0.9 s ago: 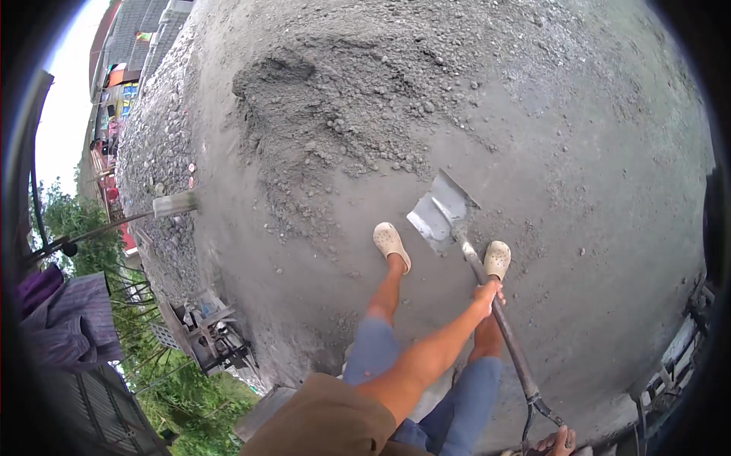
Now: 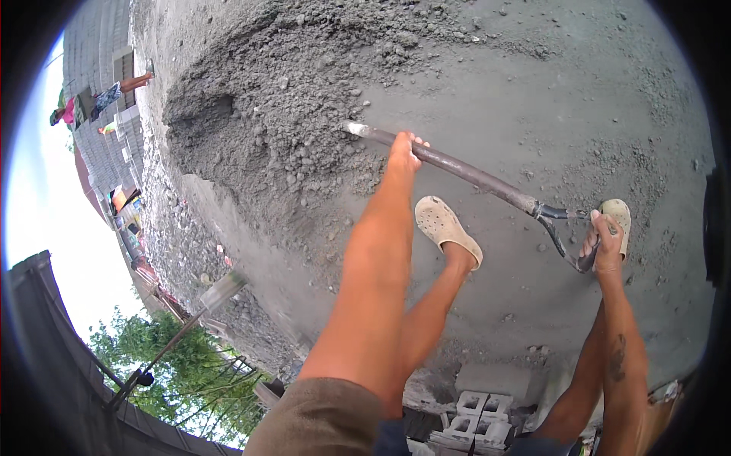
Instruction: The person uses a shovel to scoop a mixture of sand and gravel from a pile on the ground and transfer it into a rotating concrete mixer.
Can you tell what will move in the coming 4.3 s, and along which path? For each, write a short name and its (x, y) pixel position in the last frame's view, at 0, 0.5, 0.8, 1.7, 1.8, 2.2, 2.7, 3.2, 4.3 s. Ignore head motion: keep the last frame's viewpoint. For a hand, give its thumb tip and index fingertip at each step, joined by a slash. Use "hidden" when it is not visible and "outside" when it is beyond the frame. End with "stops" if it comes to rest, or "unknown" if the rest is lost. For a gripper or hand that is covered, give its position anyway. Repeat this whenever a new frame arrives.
metal shovel with D-handle: (440, 161) (553, 329) hidden hidden hidden outside hidden hidden (249, 80)
left hand: (402, 131)/(403, 132) (573, 270)/(570, 273) unknown

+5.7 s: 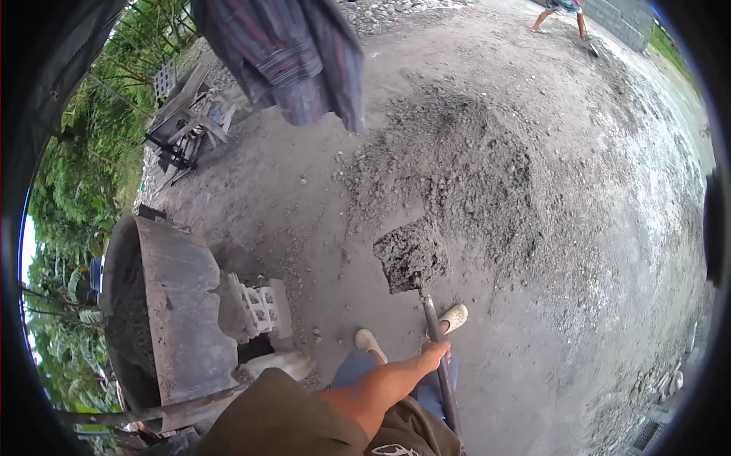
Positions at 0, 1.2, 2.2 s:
metal shovel with D-handle: (433, 325) (257, 324) (254, 388)
left hand: (449, 343)/(446, 345) (282, 304)/(291, 311) unknown
right hand: outside (424, 329)/(447, 326) (216, 367)/(210, 361)

